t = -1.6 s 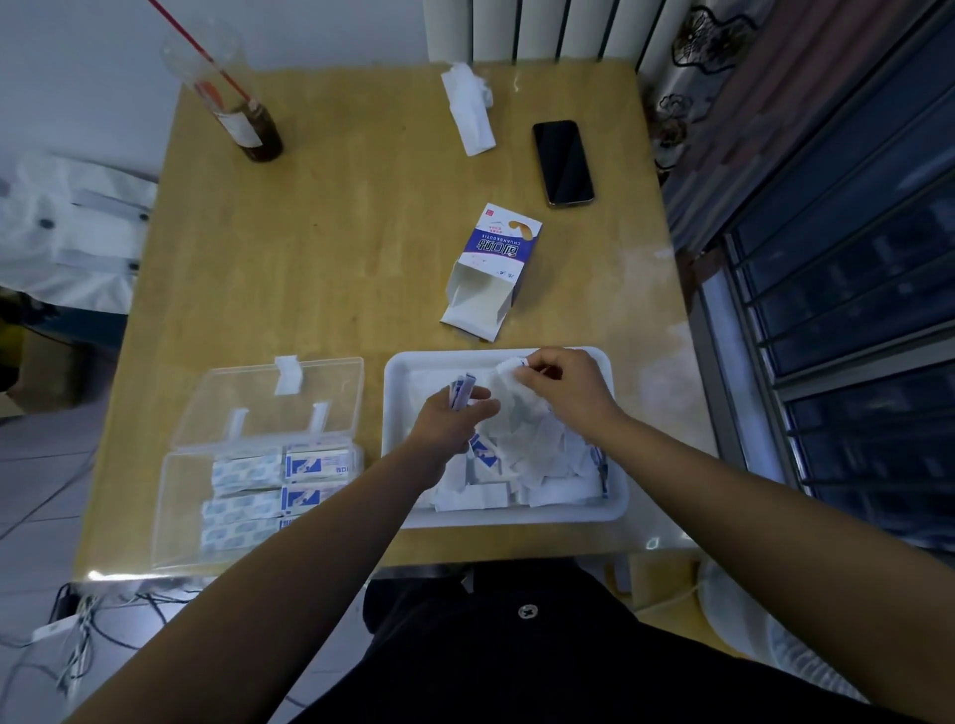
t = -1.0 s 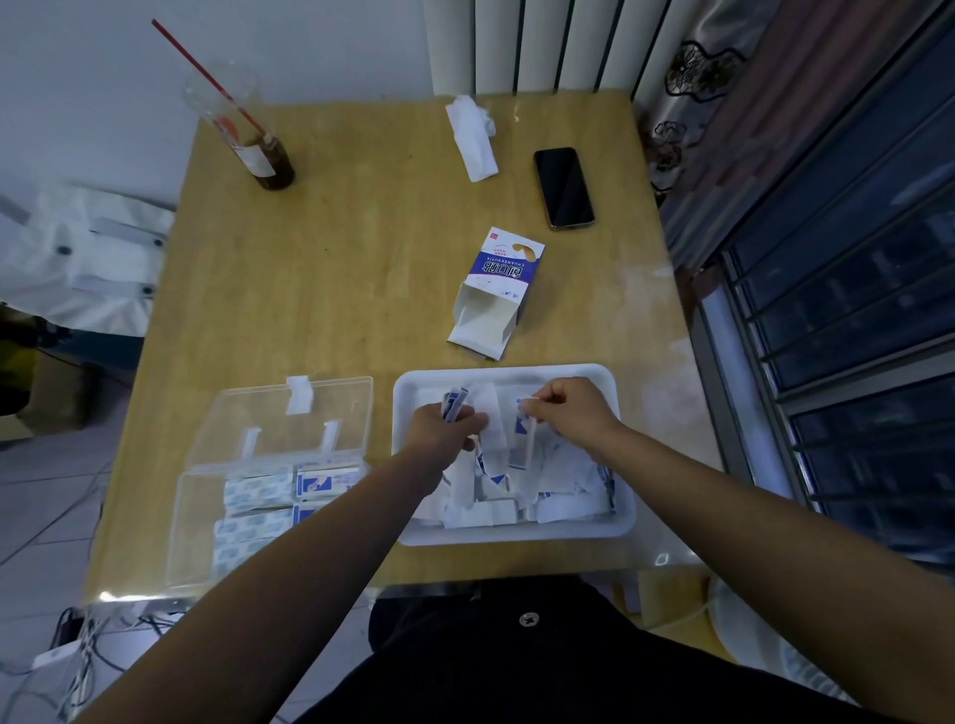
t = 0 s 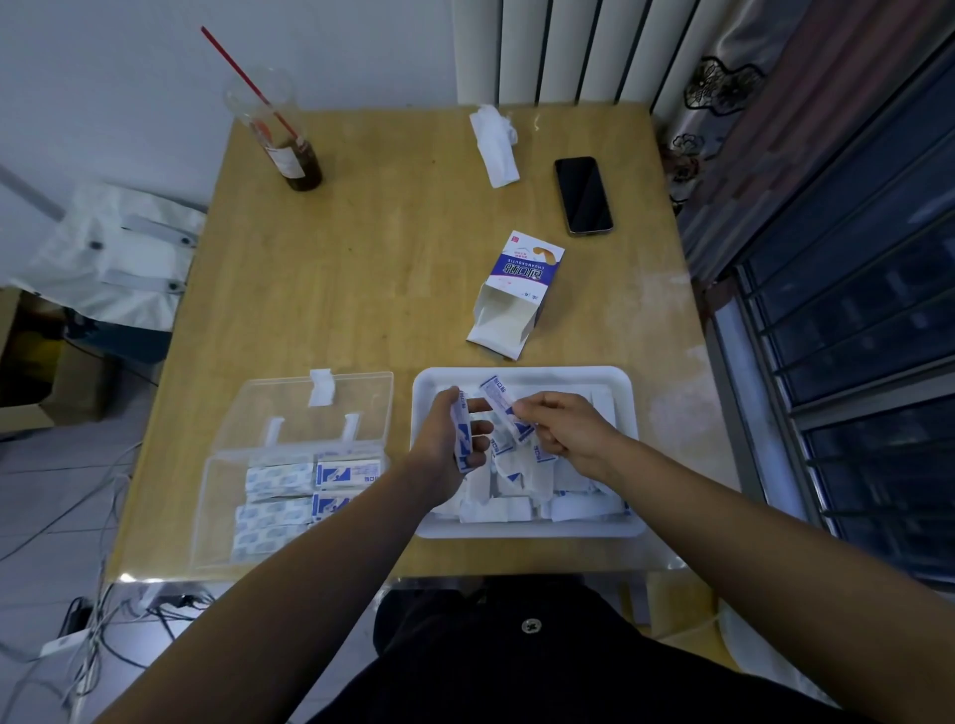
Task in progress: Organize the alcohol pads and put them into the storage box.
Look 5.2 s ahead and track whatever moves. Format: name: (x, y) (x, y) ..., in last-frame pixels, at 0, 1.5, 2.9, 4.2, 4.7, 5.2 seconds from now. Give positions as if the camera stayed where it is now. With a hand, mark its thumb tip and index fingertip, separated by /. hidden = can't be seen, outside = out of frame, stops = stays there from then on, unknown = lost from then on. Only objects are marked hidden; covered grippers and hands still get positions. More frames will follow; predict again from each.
stack of blue-and-white alcohol pads: (461, 430) (452, 424) (346, 473) stops
stack of blue-and-white alcohol pads: hidden hidden hidden (473, 407) (479, 422) (420, 420)
left hand: (457, 391)/(488, 411) (440, 395)/(445, 427) (336, 464)/(316, 476) (465, 409)/(470, 414) (474, 397)/(466, 406) (423, 421)/(423, 418)
right hand: (514, 408)/(511, 415) (456, 400)/(465, 425) (375, 456)/(386, 448) (472, 404)/(478, 397) (486, 421)/(502, 422) (510, 450)/(500, 436)

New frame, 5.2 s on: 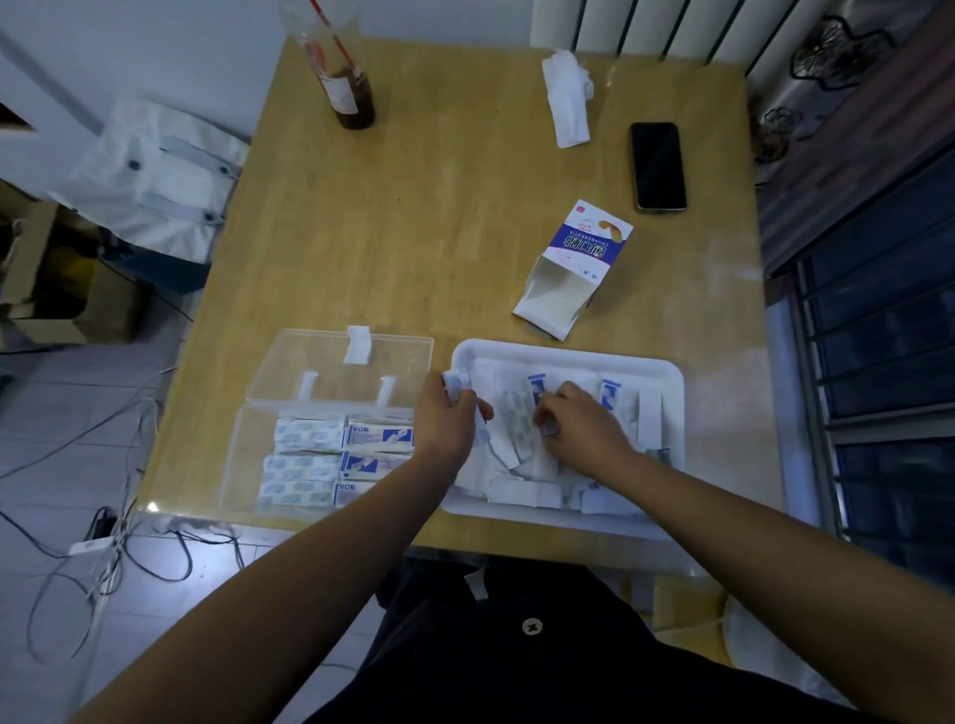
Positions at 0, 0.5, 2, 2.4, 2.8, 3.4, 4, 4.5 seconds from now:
stack of blue-and-white alcohol pads: (460, 394) (450, 395) (520, 398) (525, 396) (498, 419) (538, 424) (553, 432) (452, 403)
left hand: (462, 395)/(463, 392) (448, 402)/(458, 394) (512, 392)/(511, 395) (519, 391)/(515, 396) (490, 415)/(502, 424) (531, 423)/(536, 417) (539, 435)/(540, 428) (433, 403)/(429, 403)
right hand: (546, 435)/(536, 419) (476, 486)/(484, 434) (558, 399)/(551, 409) (555, 378)/(558, 376) (567, 396)/(584, 416) (575, 438)/(576, 439) (572, 430)/(567, 432) (474, 404)/(469, 414)

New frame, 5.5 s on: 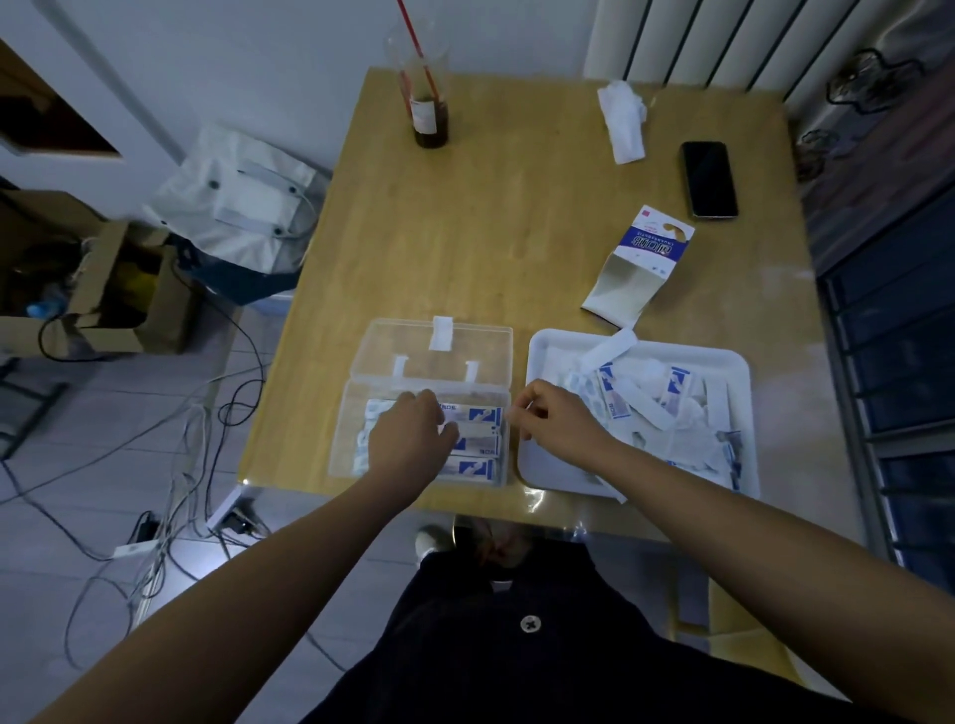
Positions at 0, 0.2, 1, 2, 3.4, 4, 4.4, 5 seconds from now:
stack of blue-and-white alcohol pads: hidden hidden (608, 388) (592, 377) (618, 405) (607, 403) (609, 398) (622, 395)
left hand: (453, 417)/(438, 417) (525, 396)/(520, 405) (624, 393)/(599, 411) (591, 379)/(586, 398) (629, 423)/(633, 433) (614, 425)/(617, 429) (616, 412)/(628, 424) (626, 375)/(650, 401)
right hand: (508, 408)/(519, 412) (572, 394)/(574, 400) (662, 391)/(687, 405) (662, 379)/(674, 389) (657, 405)/(660, 388) (680, 461)/(681, 417) (681, 412)/(709, 431) (699, 372)/(697, 375)

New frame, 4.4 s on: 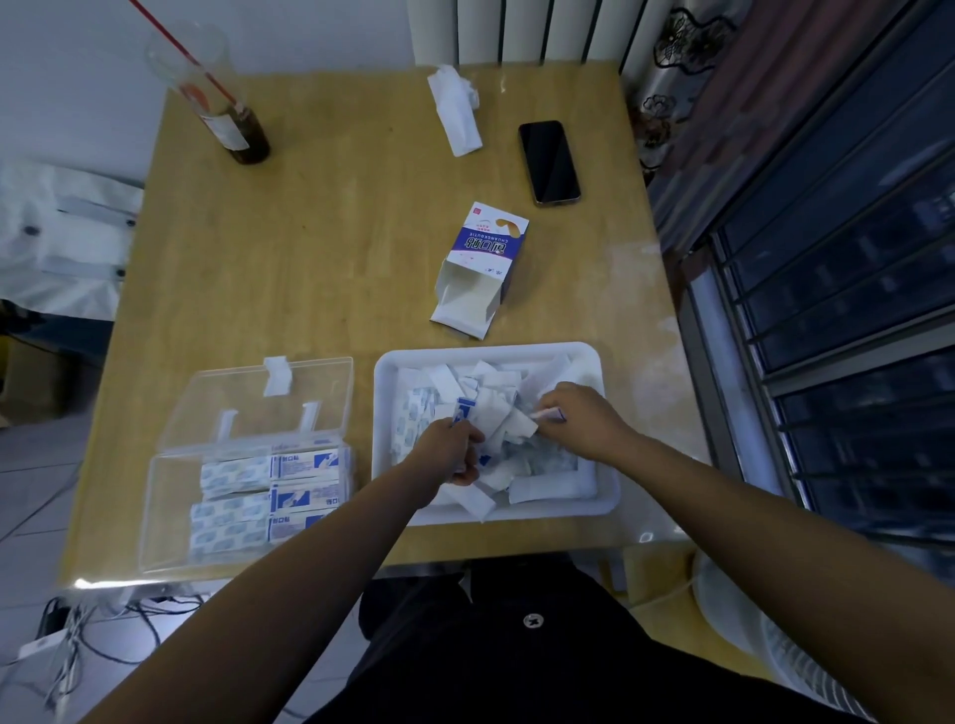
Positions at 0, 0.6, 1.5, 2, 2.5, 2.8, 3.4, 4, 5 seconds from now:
stack of blue-and-white alcohol pads: (463, 415) (472, 411) (475, 419) (476, 405) (343, 414) (287, 462) (307, 467) stops
left hand: (469, 430)/(480, 442) (471, 391)/(496, 415) (459, 423)/(462, 415) (452, 408)/(454, 409) (315, 414)/(319, 430) (261, 468)/(268, 482) (278, 461)/(263, 466) (421, 429)/(417, 405) (423, 398)/(410, 399)
right hand: (534, 418)/(557, 435) (538, 377)/(537, 381) (511, 421)/(509, 425) (495, 413)/(495, 413) (365, 417)/(367, 426) (335, 441)/(342, 428) (339, 451)/(349, 442) (514, 420)/(515, 406) (454, 410)/(455, 388)

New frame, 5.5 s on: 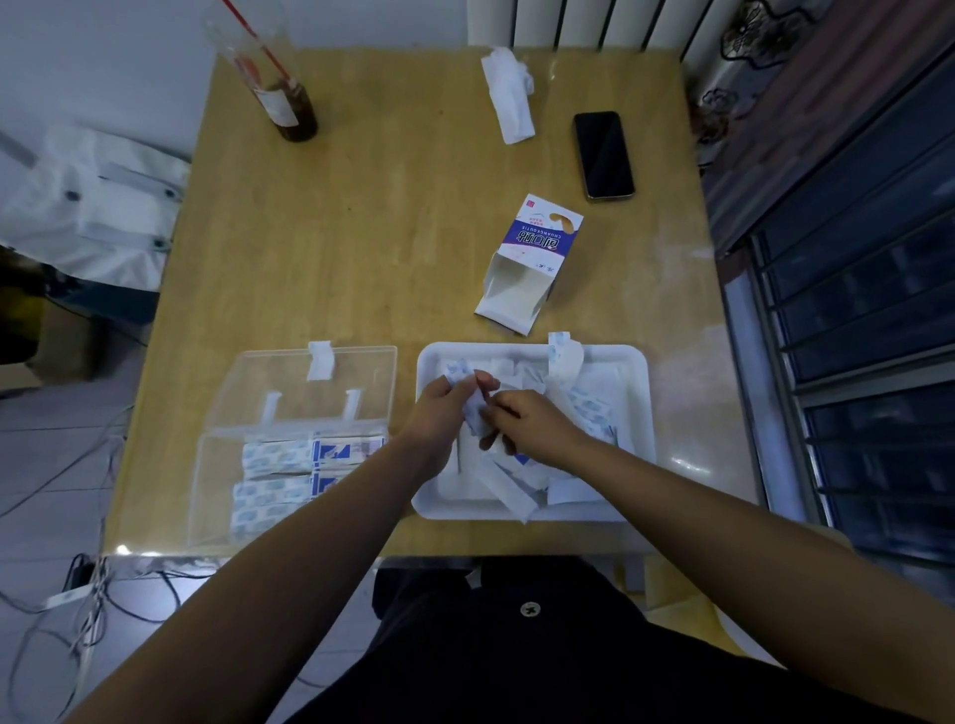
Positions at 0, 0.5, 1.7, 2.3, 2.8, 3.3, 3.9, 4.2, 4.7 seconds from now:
stack of pale blue patterned packets: (469, 394) (506, 412) (496, 428) (524, 398) (520, 393) (511, 385) (497, 377) (506, 382) (512, 416)
left hand: (468, 377)/(490, 386) (509, 405)/(525, 414) (497, 417)/(512, 426) (553, 412)/(544, 425) (524, 396)/(528, 396) (512, 393)/(522, 398) (498, 374)/(519, 373) (502, 382)/(510, 380) (528, 426)/(502, 405)
right hand: (488, 403)/(484, 425) (569, 420)/(579, 413) (570, 422)/(597, 417) (556, 394)/(552, 382) (536, 393)/(532, 385) (521, 399)/(516, 393) (498, 396)/(510, 383) (514, 396)/(533, 411) (537, 428)/(540, 414)

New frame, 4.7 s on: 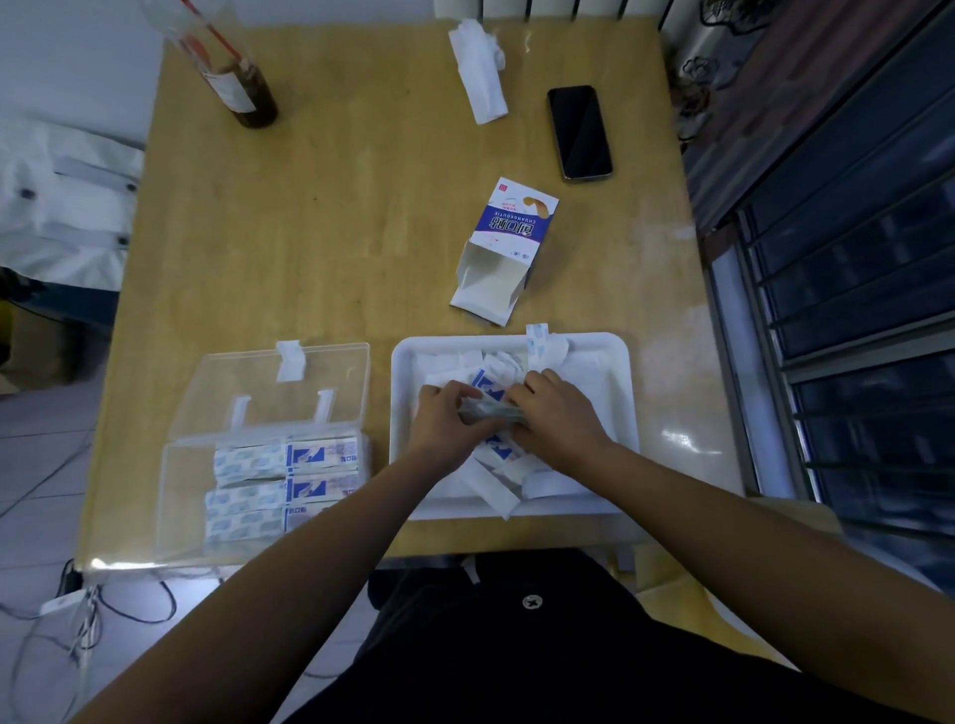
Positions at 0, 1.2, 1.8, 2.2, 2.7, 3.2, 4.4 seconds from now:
stack of pale blue patterned packets: (491, 411) (452, 390) (431, 395) (419, 394) (419, 398) (319, 416) (218, 498)
left hand: (506, 421)/(480, 399) (433, 368)/(429, 395) (416, 390)/(404, 391) (411, 398)/(400, 385) (383, 385)/(395, 380) (273, 412)/(291, 415) (158, 472)/(151, 450)
right hand: (518, 421)/(520, 408) (457, 393)/(455, 390) (443, 375)/(456, 402) (440, 370)/(445, 401) (418, 391)/(412, 397) (328, 419)/(322, 416) (262, 486)/(263, 518)

